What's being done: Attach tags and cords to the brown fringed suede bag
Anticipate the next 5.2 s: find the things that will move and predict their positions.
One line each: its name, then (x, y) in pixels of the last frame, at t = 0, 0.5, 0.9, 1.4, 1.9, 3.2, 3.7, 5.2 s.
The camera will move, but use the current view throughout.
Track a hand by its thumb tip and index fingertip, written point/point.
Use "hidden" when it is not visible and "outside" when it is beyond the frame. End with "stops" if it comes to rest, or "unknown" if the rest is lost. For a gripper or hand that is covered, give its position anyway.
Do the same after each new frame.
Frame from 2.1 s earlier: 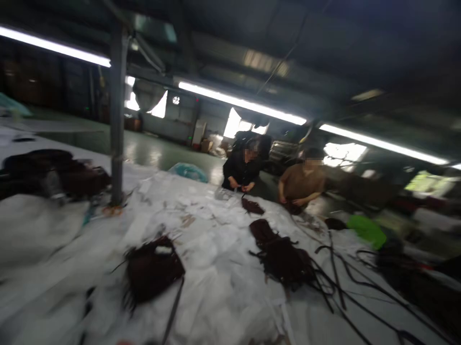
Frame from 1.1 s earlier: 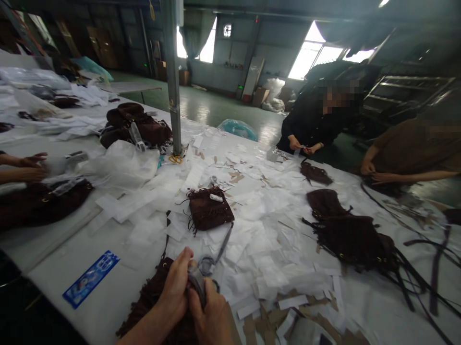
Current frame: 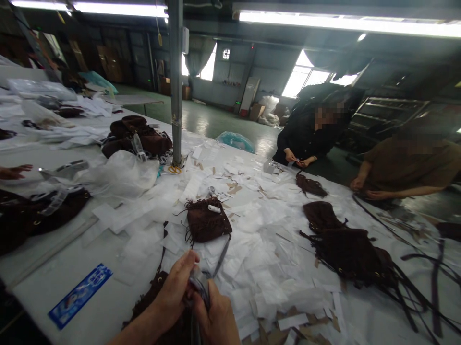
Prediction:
gray plastic-wrapped strap: (200, 286) (198, 279) (197, 272) (209, 227) (212, 216) (204, 239) (205, 238) (203, 267)
left hand: (196, 251)/(198, 263) (196, 246)/(198, 259) (192, 238)/(192, 255) (202, 193)/(200, 208) (217, 183)/(212, 194) (202, 212)/(198, 217) (201, 211)/(199, 223) (200, 240)/(197, 249)
right hand: (198, 294)/(197, 294) (199, 286)/(196, 288) (197, 280)/(197, 287) (205, 237)/(213, 241) (211, 227)/(215, 226) (202, 244)/(204, 247) (205, 243)/(202, 246) (205, 274)/(204, 275)

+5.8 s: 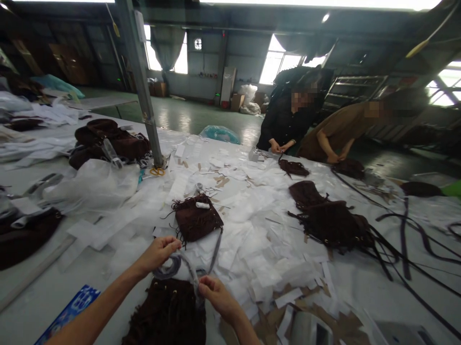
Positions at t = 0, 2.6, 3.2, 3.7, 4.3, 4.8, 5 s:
gray plastic-wrapped strap: (171, 265) (157, 323) (160, 323) (169, 309) (186, 296) stops
tan and white paper strip: hidden (283, 325) (278, 342) (219, 332) (174, 294) stops
left hand: (181, 241)/(178, 248) (160, 310)/(154, 316) (162, 307)/(161, 314) (164, 294)/(164, 299) (181, 301)/(181, 307) (149, 247)/(156, 241) unknown
right hand: (198, 283)/(200, 290) (273, 342)/(272, 343) outside (227, 339)/(225, 341) (179, 305)/(173, 310) unknown

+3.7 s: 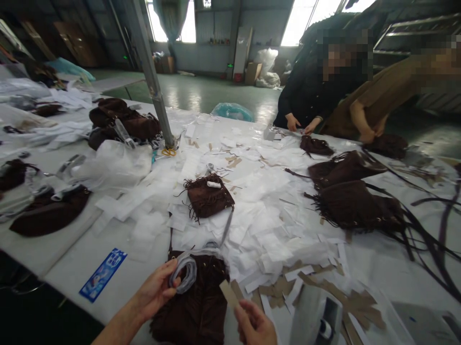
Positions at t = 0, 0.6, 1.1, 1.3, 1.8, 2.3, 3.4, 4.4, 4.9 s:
gray plastic-wrapped strap: (184, 273) (200, 265) (199, 265) (199, 265) (199, 265) (197, 269) (192, 294) (196, 300) (198, 302)
tan and white paper strip: (230, 296) (189, 262) (188, 262) (187, 263) (186, 263) (186, 269) (197, 278) (200, 282) (203, 291)
left hand: (180, 261)/(180, 265) (195, 268)/(195, 273) (163, 220)/(170, 215) unknown
right hand: (238, 303)/(236, 304) (193, 271)/(189, 275) unknown

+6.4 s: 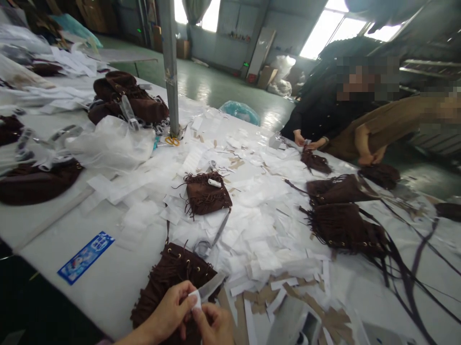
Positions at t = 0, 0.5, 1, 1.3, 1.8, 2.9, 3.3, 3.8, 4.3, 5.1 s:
gray plastic-wrapped strap: (204, 294) (195, 293) (207, 311) (205, 304) (205, 319) (196, 313) (197, 312) (201, 307) (202, 312) (201, 307)
tan and white paper strip: (195, 299) (191, 285) (204, 304) (201, 302) (204, 316) (194, 306) (194, 306) (197, 303) (198, 311) (200, 307)
left hand: (202, 292)/(198, 299) (199, 280)/(195, 290) (209, 299)/(204, 302) (205, 300)/(203, 303) (208, 316)/(203, 322) (199, 307)/(192, 304) (199, 308)/(193, 302) (200, 302)/(194, 303) (203, 307)/(198, 312) (204, 304)/(201, 310)
right hand: (196, 304)/(191, 319) (211, 324)/(205, 322) unknown

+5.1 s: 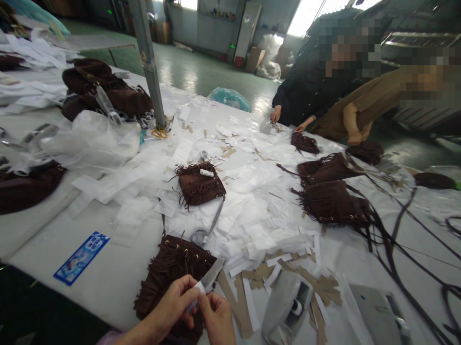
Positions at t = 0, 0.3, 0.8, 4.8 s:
left hand: (203, 286)/(201, 292) (198, 275)/(195, 283) (197, 279)/(195, 286) (153, 234)/(154, 235)
right hand: (200, 289)/(197, 309) (199, 290)/(194, 296) (204, 291)/(203, 298) (235, 226)/(232, 232)

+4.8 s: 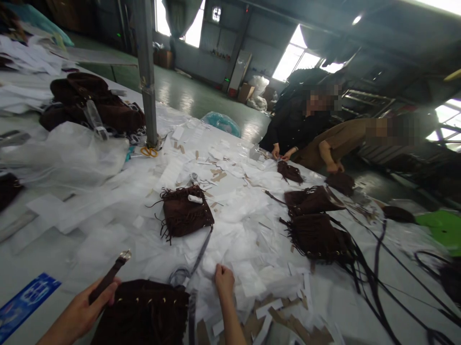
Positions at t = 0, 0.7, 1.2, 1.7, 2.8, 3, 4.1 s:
brown strap with gold buckle: (112, 274) (103, 274) (171, 284) (138, 288) (147, 305) (147, 306) (159, 334)
white translucent wrapping sheet: (218, 264) (247, 261) (195, 277) (196, 310) (158, 330) (160, 324) (181, 305)
left hand: (116, 285)/(118, 283) (123, 286)/(134, 279) (181, 310)/(182, 291) (156, 298)/(157, 295) (166, 318)/(155, 327) (163, 310)/(154, 327) (165, 332)/outside
right hand: (219, 263)/(216, 271) (251, 261)/(249, 260) (192, 291)/(189, 296) (207, 292)/(201, 291) (153, 339)/outside (156, 334)/outside (187, 298)/(180, 311)

